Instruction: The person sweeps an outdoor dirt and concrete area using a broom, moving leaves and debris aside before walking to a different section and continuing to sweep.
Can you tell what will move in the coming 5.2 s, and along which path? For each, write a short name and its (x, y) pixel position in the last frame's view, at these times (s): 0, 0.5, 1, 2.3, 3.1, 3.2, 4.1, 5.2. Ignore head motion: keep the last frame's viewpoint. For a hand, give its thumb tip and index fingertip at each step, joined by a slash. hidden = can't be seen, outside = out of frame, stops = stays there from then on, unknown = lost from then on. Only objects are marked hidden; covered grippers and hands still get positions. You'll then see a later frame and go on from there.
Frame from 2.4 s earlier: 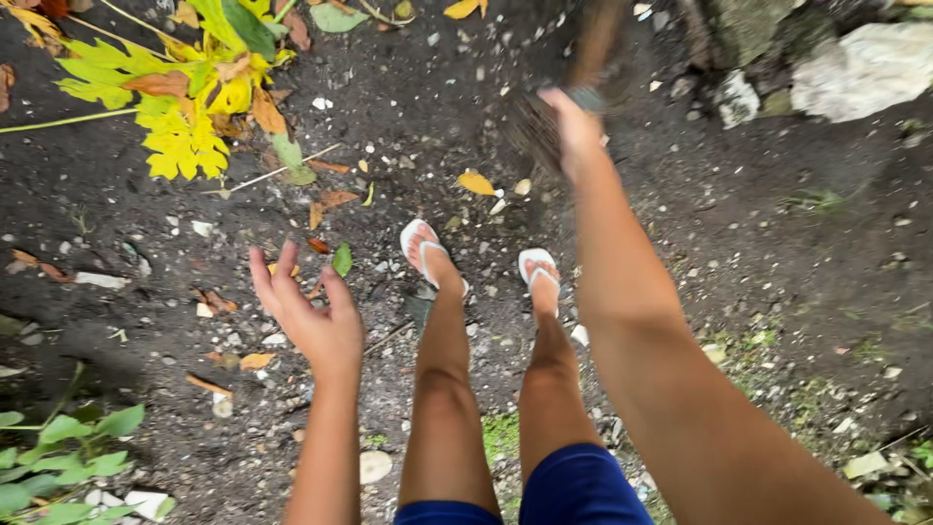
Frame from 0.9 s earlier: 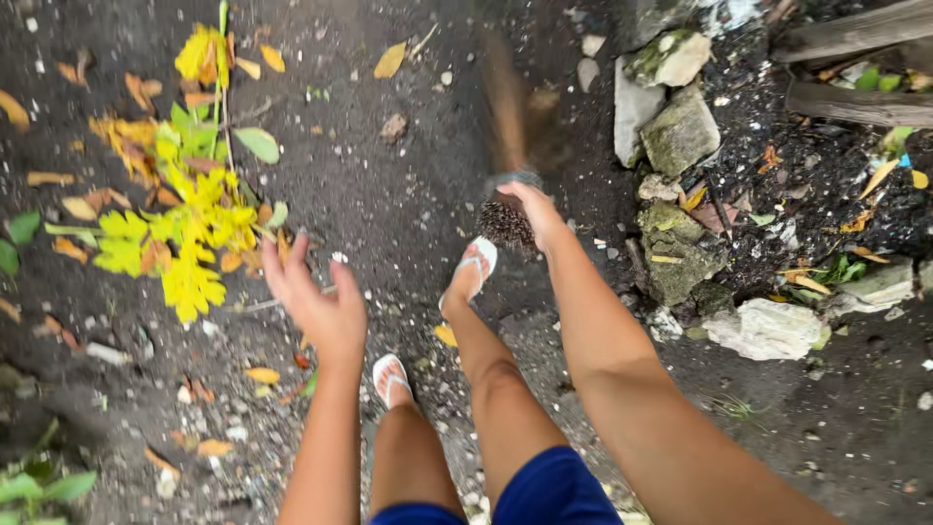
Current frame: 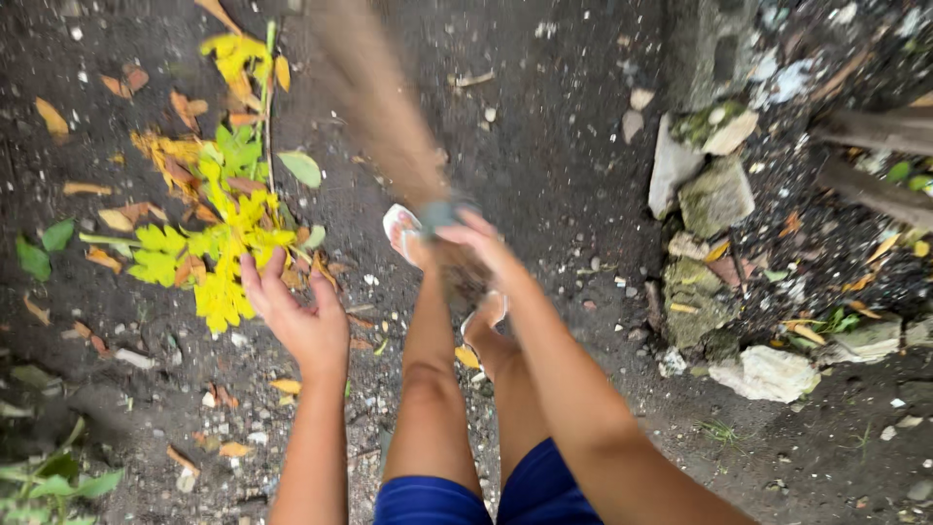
stick broom: (411, 168) (303, 93) outside outside outside outside outside hidden
left hand: (314, 274)/(277, 249) (257, 209)/(214, 178) (293, 47)/outside outside outside outside unknown
right hand: (447, 231)/(453, 210) (319, 151)/(337, 135) outside outside outside outside outside unknown

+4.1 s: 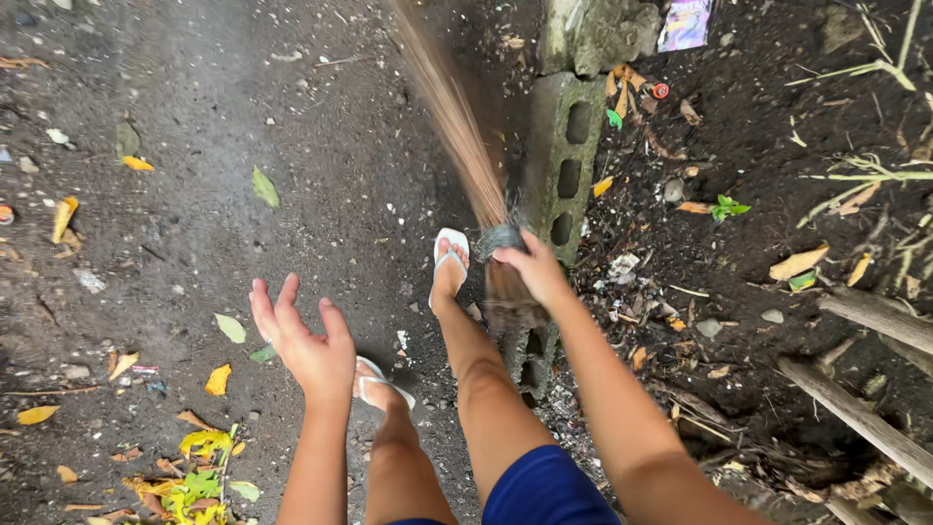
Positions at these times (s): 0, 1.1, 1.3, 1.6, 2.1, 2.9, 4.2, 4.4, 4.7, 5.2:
stick broom: (481, 190) outside (267, 13) (84, 33) outside outside outside outside (190, 339) (217, 295)
left hand: (325, 304)/(293, 279) (201, 220)/(154, 199) (156, 220)/(107, 200) (49, 213)/outside (41, 138)/outside (34, 101)/outside (198, 342)/(191, 363) (215, 354)/(208, 376) (189, 337)/(209, 306) (361, 251)/(401, 230)
right hand: (500, 250)/(500, 235) outside (261, 103)/(278, 100) (159, 96)/(166, 87) outside outside outside outside (160, 300)/(188, 294) (188, 275)/(214, 271)

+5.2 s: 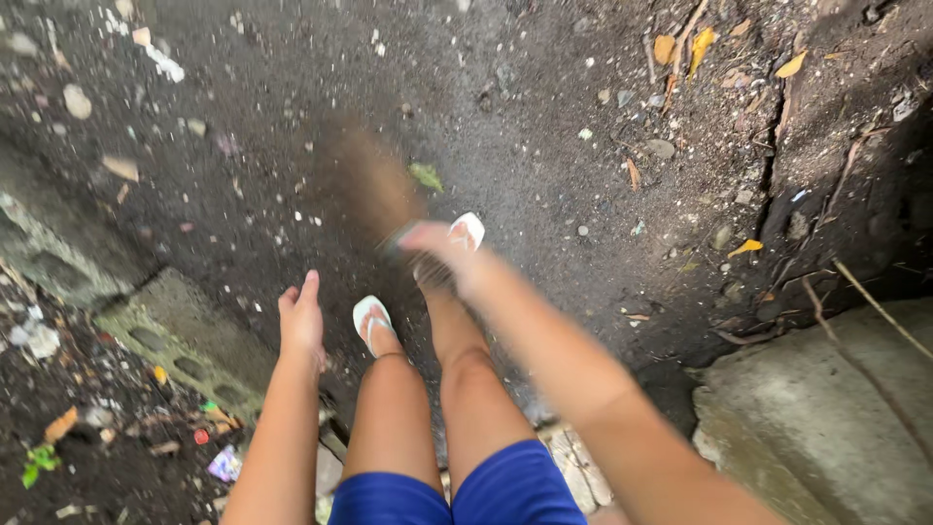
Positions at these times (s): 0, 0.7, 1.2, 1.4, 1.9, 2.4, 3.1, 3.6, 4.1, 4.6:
stick broom: (397, 219) (588, 29) outside outside outside outside outside outside outside outside
left hand: (311, 275)/(295, 288) (206, 164)/(172, 154) outside outside (32, 25)/(14, 14) (248, 204)/(225, 196) (160, 143)/(156, 141) outside outside outside
right hand: (424, 246)/(409, 241) (588, 66)/(587, 78) outside outside outside outside outside outside outside outside

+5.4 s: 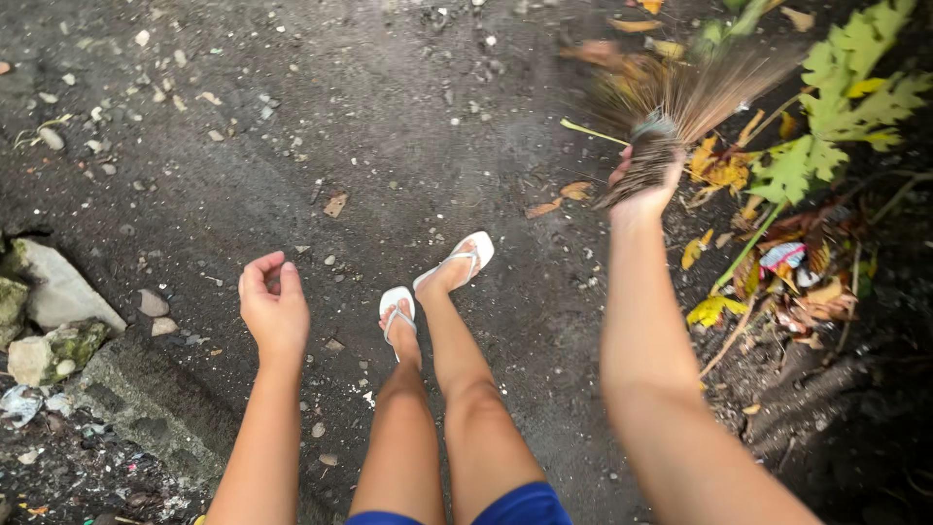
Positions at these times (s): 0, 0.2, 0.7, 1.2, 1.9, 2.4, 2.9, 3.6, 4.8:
stick broom: (663, 120) (591, 159) (664, 243) (637, 160) outside outside outside outside outside
left hand: (288, 266)/(279, 257) (308, 246)/(300, 237) (312, 210)/(303, 198) (177, 122)/(160, 112) outside outside outside outside outside
right hand: (682, 139)/(653, 124) (584, 204)/(572, 202) (641, 292)/(642, 291) (628, 208)/(620, 209) outside outside outside outside outside

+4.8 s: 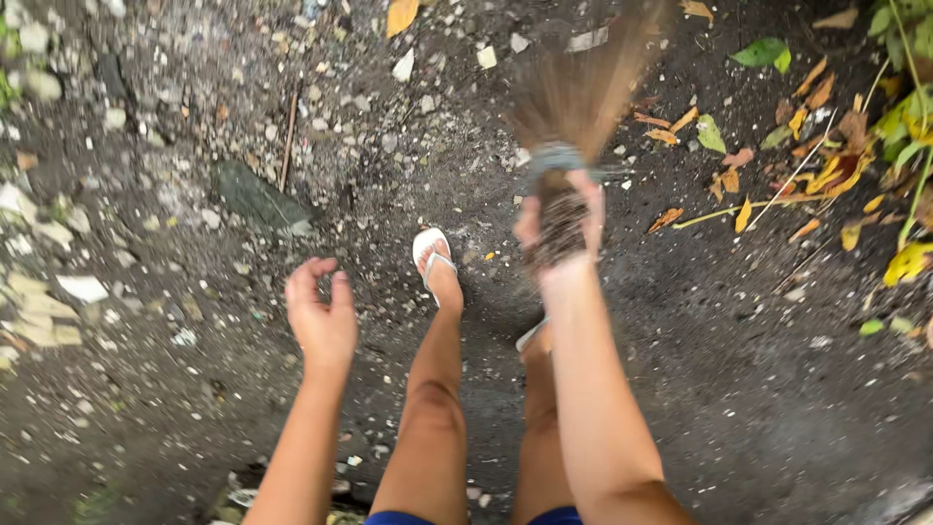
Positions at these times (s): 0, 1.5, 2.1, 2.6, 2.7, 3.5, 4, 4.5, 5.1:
stick broom: (569, 131) (778, 142) (758, 199) (739, 274) (779, 275) (744, 296) (780, 286) outside (919, 154)
left hand: (336, 273)/(325, 264) (437, 255)/(431, 246) (587, 243)/(581, 232) (628, 262)/(626, 249) (625, 266)/(626, 253) (730, 303)/(715, 306) (764, 277)/(749, 290) (854, 225)/(809, 199) (918, 168)/(846, 150)
right hand: (579, 171)/(554, 179) (849, 152)/(798, 142) (817, 234)/(794, 230) (777, 317)/(750, 319) (808, 315)/(789, 308) (744, 345)/(721, 341) (792, 322)/(762, 308) outside/(924, 329) (923, 164)/(906, 150)

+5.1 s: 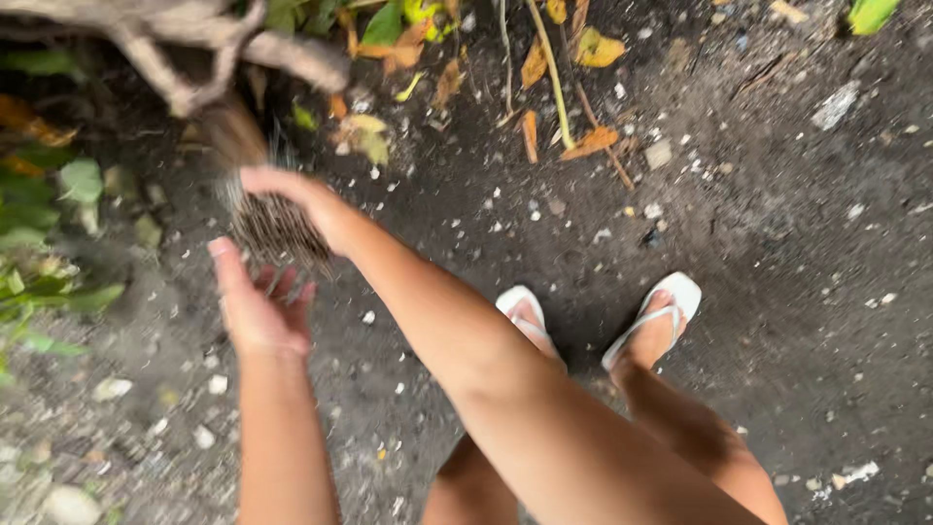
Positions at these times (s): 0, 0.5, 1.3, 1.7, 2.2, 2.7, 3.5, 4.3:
stick broom: (251, 175) outside (680, 69) (799, 89) outside (868, 5) outside outside
left hand: (214, 242)/(243, 244) (351, 226)/(337, 235) (385, 271)/(365, 267) (432, 241)/(408, 231) (478, 248)/(462, 237) (505, 234)/(483, 219) (537, 206)/(520, 191) (572, 273)/(556, 256)
right hand: (269, 168)/(249, 184) outside (732, 76)/(699, 78) (815, 134)/(792, 114) outside outside/(825, 7) outside outside/(907, 205)

